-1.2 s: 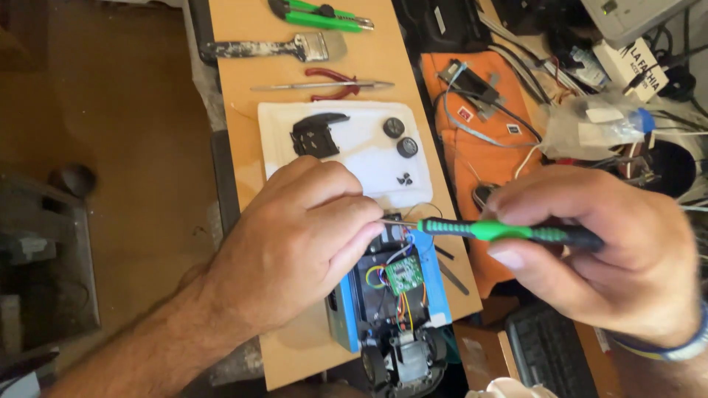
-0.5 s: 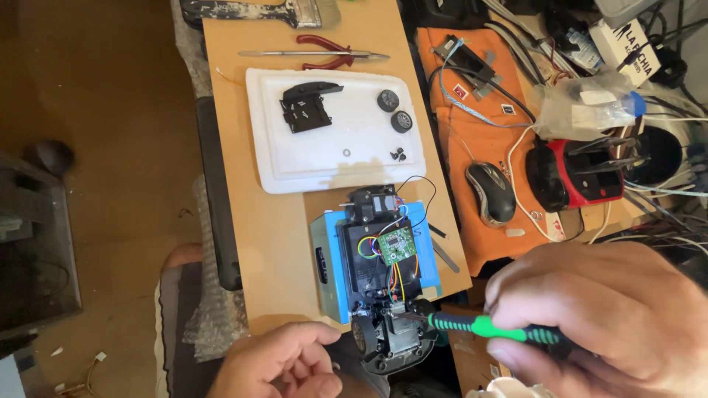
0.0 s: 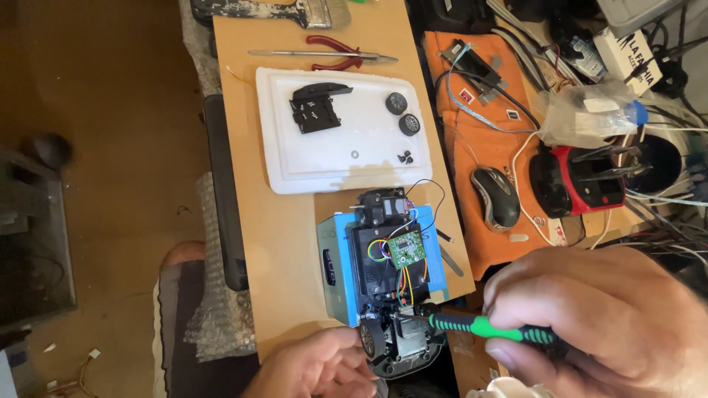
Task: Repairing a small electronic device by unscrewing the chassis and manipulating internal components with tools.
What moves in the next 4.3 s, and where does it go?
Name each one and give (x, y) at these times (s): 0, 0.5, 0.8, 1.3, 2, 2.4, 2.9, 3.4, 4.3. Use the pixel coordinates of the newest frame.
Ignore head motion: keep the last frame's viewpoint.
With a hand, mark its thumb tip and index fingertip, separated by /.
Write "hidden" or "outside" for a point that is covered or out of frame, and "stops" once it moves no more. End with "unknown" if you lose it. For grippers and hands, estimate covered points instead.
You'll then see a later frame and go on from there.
green and black screwdriver: (485, 327) (486, 329) (481, 332) (475, 331) (474, 335) (472, 338) (467, 340) (468, 336) (469, 333)
left hand: (350, 338)/(370, 354) (366, 373)/(384, 349) (370, 390)/(389, 344) (364, 379)/(396, 352) (362, 376)/(392, 352) (359, 375)/(392, 354) (359, 375)/(391, 360) stops
right hand: (490, 346)/(494, 313) (475, 365)/(493, 302) (472, 362)/(484, 309) (454, 366)/(482, 325) (446, 374)/(495, 316) (448, 375)/(494, 317) (449, 380)/(458, 306) (450, 370)/(480, 315) (447, 359)/(488, 322)

